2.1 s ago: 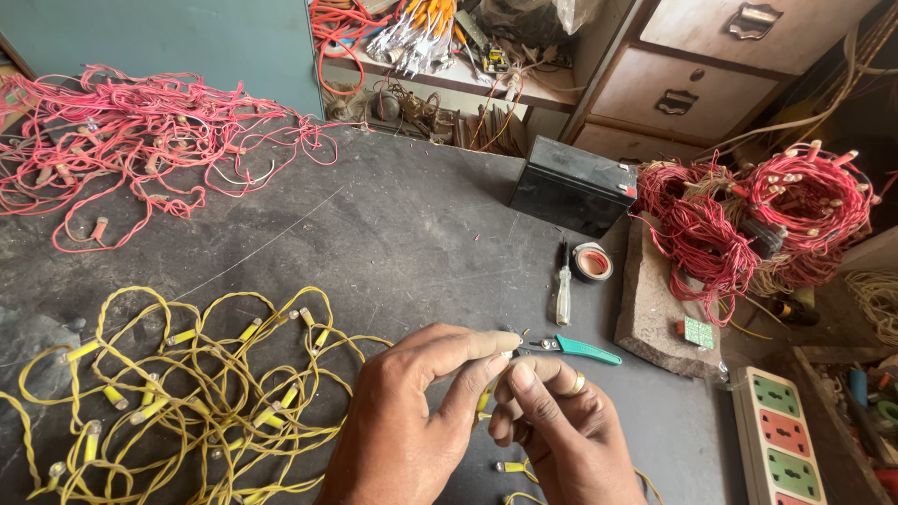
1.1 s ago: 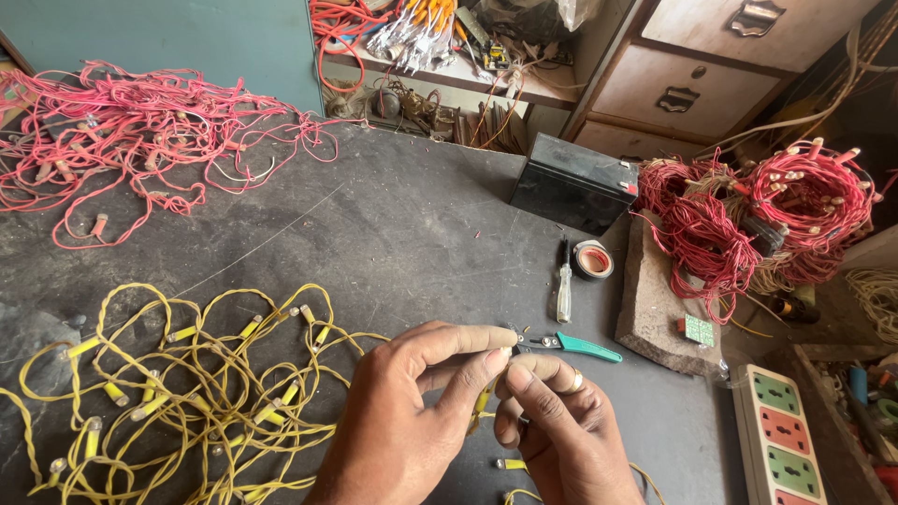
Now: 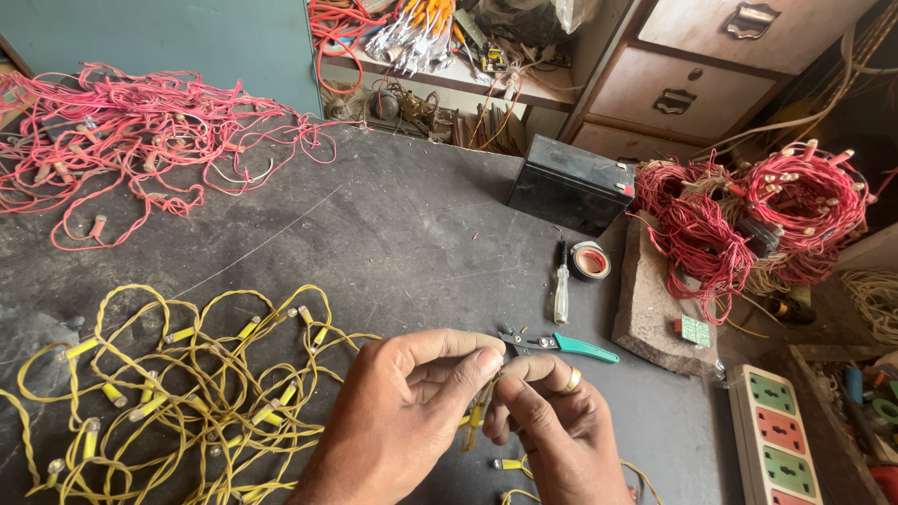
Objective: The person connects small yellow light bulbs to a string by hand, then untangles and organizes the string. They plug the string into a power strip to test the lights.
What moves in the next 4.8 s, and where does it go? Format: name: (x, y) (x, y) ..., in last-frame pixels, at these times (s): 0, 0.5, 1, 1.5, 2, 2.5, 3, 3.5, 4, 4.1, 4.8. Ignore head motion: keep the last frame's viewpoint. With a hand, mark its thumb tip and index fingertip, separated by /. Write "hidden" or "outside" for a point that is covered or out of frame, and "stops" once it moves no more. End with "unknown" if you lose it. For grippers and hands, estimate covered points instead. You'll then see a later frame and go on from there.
left hand: (494, 358)/(505, 358) (480, 342)/(486, 338) (482, 350)/(489, 348) (484, 352)/(494, 363) (473, 357)/(470, 354) (473, 355)/(469, 358) (464, 341)/(459, 349) (468, 345)/(463, 354) (466, 343)/(464, 354) (471, 350)/(467, 357) (453, 328)/(449, 331)
right hand: (515, 385)/(496, 385) (490, 390)/(488, 369) (506, 386)/(497, 376) (500, 390)/(493, 376) (494, 384)/(476, 380) (492, 383)/(475, 379) (483, 396)/(469, 374) (477, 401)/(468, 385) (485, 388)/(469, 385) (485, 387)/(470, 385) (484, 395)/(482, 373)

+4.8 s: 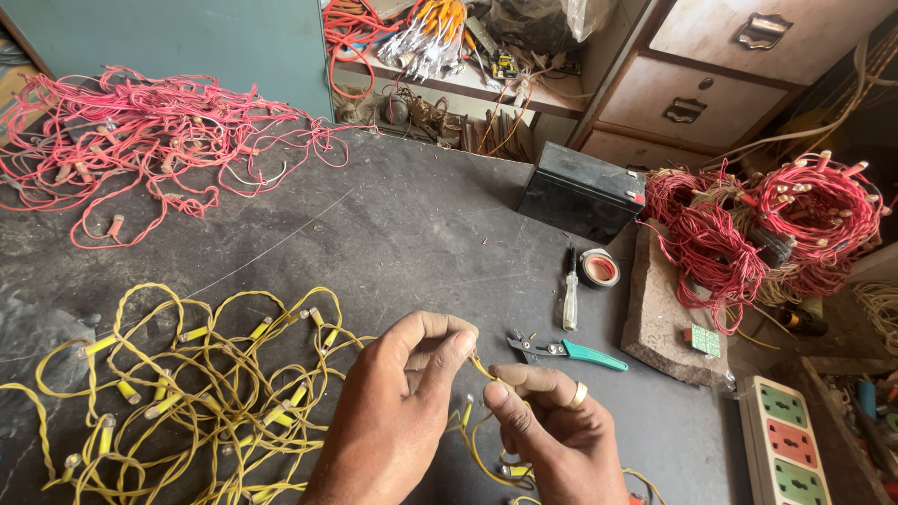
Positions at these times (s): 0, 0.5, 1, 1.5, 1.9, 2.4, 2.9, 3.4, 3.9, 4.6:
left hand: (469, 332)/(464, 335) (474, 334)/(468, 337) (471, 343)/(482, 346) (472, 343)/(483, 352) (479, 347)/(488, 348) (483, 352)/(481, 344) (484, 381)/(473, 366) (471, 372)/(481, 353) (466, 381)/(472, 362) (462, 375)/(465, 357)
right hand: (496, 400)/(494, 378) (497, 399)/(502, 378) (493, 398)/(498, 390) (496, 393)/(502, 386) (507, 392)/(507, 386) (509, 392)/(516, 381) (500, 399)/(507, 383) (498, 408)/(496, 376) (496, 406)/(490, 390) (493, 405)/(485, 397)

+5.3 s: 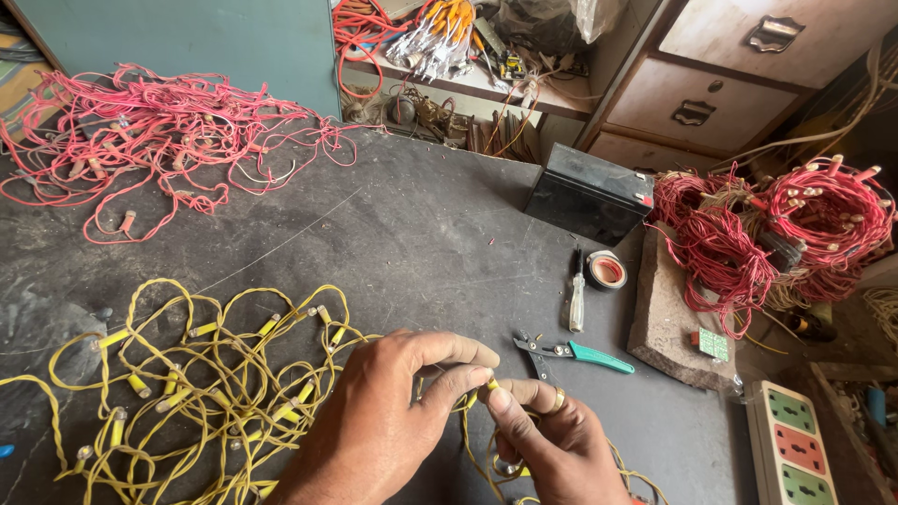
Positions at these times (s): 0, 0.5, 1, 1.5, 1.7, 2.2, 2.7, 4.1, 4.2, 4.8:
yellow string of lights: (237, 394) (244, 393) (246, 394) (245, 392) (245, 393) (246, 392) (245, 394) (258, 385) stops
left hand: (476, 372)/(476, 355) (477, 373)/(481, 357) (492, 383)/(491, 376) (498, 371)/(495, 366) (498, 370)/(494, 366) (495, 375)/(496, 364) (497, 374)/(494, 369) (484, 383)/(481, 368) stops
right hand: (497, 403)/(481, 405) (498, 399)/(490, 396) (502, 402)/(515, 382) (503, 403)/(518, 367) (508, 389)/(523, 369) (504, 398)/(522, 377) (507, 397)/(520, 376) (698, 310)/(610, 331) (699, 323)/(623, 338) (558, 386)/(549, 331)

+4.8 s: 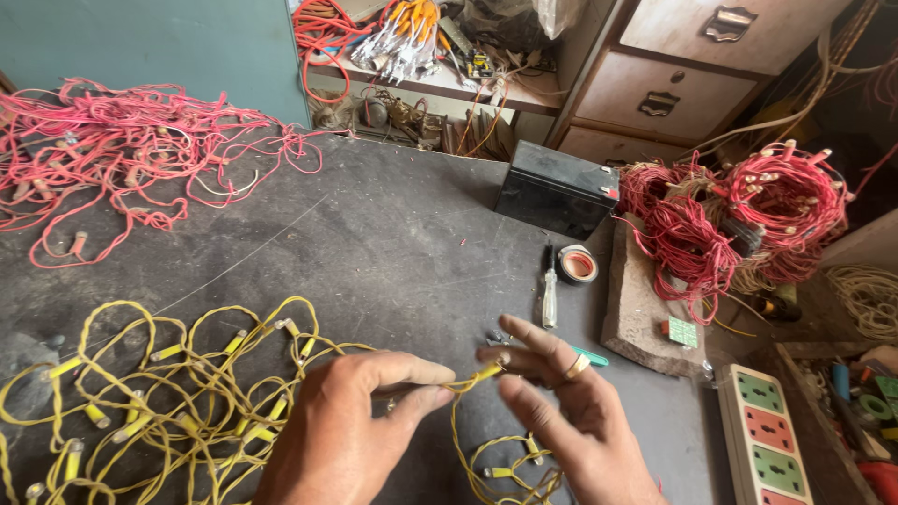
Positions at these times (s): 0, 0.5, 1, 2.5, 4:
left hand: (441, 391)/(441, 376) (458, 375)/(455, 371) (472, 389)/(480, 370) (479, 376)/(477, 374) (498, 387)/(494, 361)
right hand: (514, 391)/(506, 335) (533, 370)/(494, 359) (530, 372)/(512, 359) (523, 366)/(507, 363) (544, 369)/(522, 355)

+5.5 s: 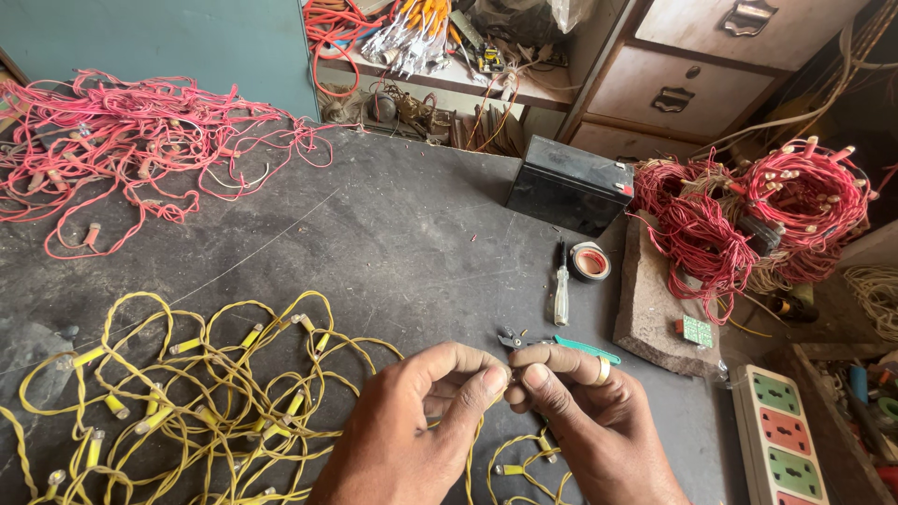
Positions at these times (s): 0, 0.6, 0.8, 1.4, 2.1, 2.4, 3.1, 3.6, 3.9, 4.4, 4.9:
left hand: (492, 379)/(498, 373) (498, 382)/(497, 365) (501, 388)/(504, 370) (504, 389)/(504, 371) (499, 377)/(505, 361) (504, 376)/(509, 378) (510, 382)/(507, 364) stops
right hand: (538, 378)/(520, 363) (533, 382)/(522, 356) (533, 382)/(520, 354) (544, 378)/(527, 357) (549, 373)/(531, 349) (548, 373)/(526, 351) (544, 377)/(523, 365) stops

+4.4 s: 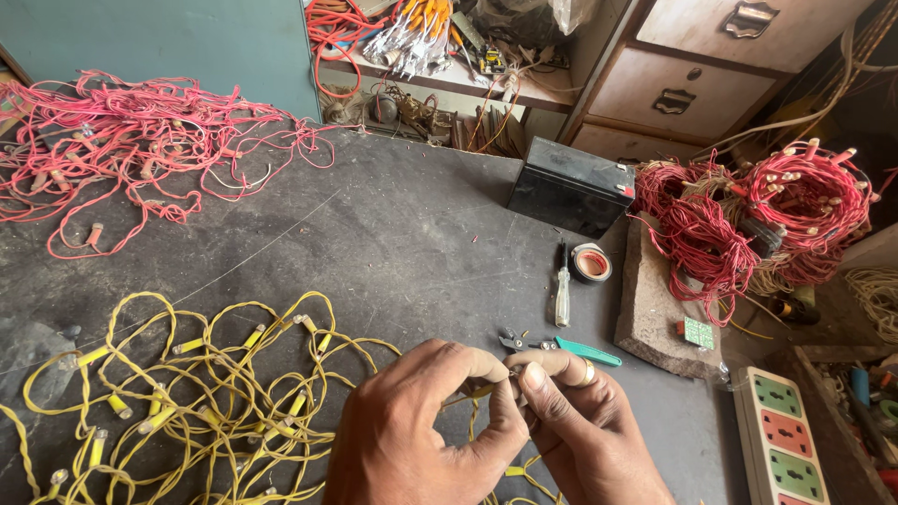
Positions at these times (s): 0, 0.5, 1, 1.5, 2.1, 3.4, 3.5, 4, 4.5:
left hand: (508, 392)/(492, 377) (511, 389)/(504, 366) (510, 384)/(498, 383) (515, 385)/(502, 374) (506, 386)/(508, 365) (510, 386)/(499, 329) (508, 387)/(497, 328) (508, 381)/(496, 337) (497, 375)/(480, 336)
right hand: (542, 376)/(517, 367) (542, 381)/(521, 363) (539, 382)/(520, 365) (544, 380)/(525, 365) (567, 364)/(535, 349) (554, 371)/(535, 357) (553, 372)/(534, 357) (549, 373)/(533, 359) (544, 390)/(526, 370)

